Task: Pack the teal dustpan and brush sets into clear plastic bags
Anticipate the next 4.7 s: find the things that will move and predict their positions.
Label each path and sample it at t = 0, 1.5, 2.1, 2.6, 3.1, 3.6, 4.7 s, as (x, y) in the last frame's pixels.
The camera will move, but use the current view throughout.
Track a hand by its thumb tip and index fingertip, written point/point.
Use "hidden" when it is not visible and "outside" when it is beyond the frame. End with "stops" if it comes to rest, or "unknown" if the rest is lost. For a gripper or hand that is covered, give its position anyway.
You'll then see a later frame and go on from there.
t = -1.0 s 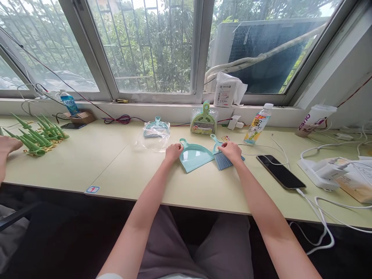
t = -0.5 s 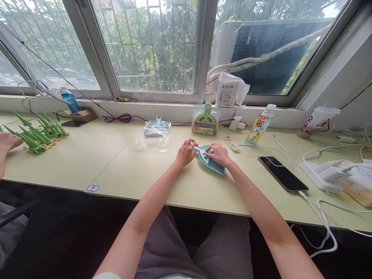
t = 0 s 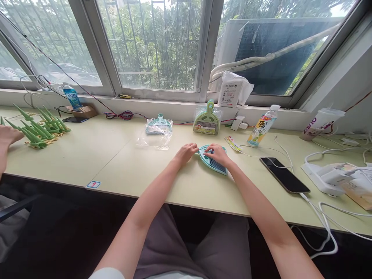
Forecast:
teal dustpan: (212, 160) (192, 141) (196, 145) (195, 143) (194, 139) (200, 140) (203, 142)
teal hand brush with blue bristles: (214, 161) (193, 142) (197, 147) (195, 144) (194, 139) (200, 140) (203, 142)
colorful paper label: (233, 144) (232, 143) (195, 143) (196, 150) (197, 144) (204, 145) (207, 146)
clear plastic bag: (153, 139) (153, 139) (153, 139) (153, 139) (153, 139) (153, 139) (173, 144)
left hand: (192, 151)/(198, 152) (190, 141)/(187, 138) (192, 140)/(193, 140) (192, 143)/(194, 140) (191, 143)/(190, 136) (189, 137)/(193, 139) (183, 148)/(183, 147)
right hand: (204, 153)/(206, 153) (236, 150)/(233, 149) (209, 143)/(203, 142) (213, 149)/(205, 149) (212, 141)/(210, 136) (205, 146)/(207, 144) (208, 146)/(209, 144)

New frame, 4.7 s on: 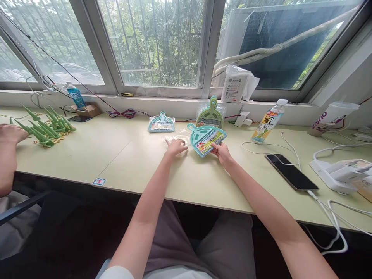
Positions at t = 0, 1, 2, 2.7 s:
teal dustpan: (206, 139) (197, 145) (201, 135) (205, 134)
teal hand brush with blue bristles: (206, 139) (197, 145) (201, 134) (205, 133)
clear plastic bag: (176, 141) (168, 131) (199, 123) (205, 124)
left hand: (185, 145)/(185, 144) (174, 134)/(178, 131) (176, 127)/(171, 125) (193, 134)/(196, 132)
right hand: (211, 143)/(213, 141) (205, 147)/(204, 144) (205, 142)/(207, 141) (210, 140)/(213, 138)

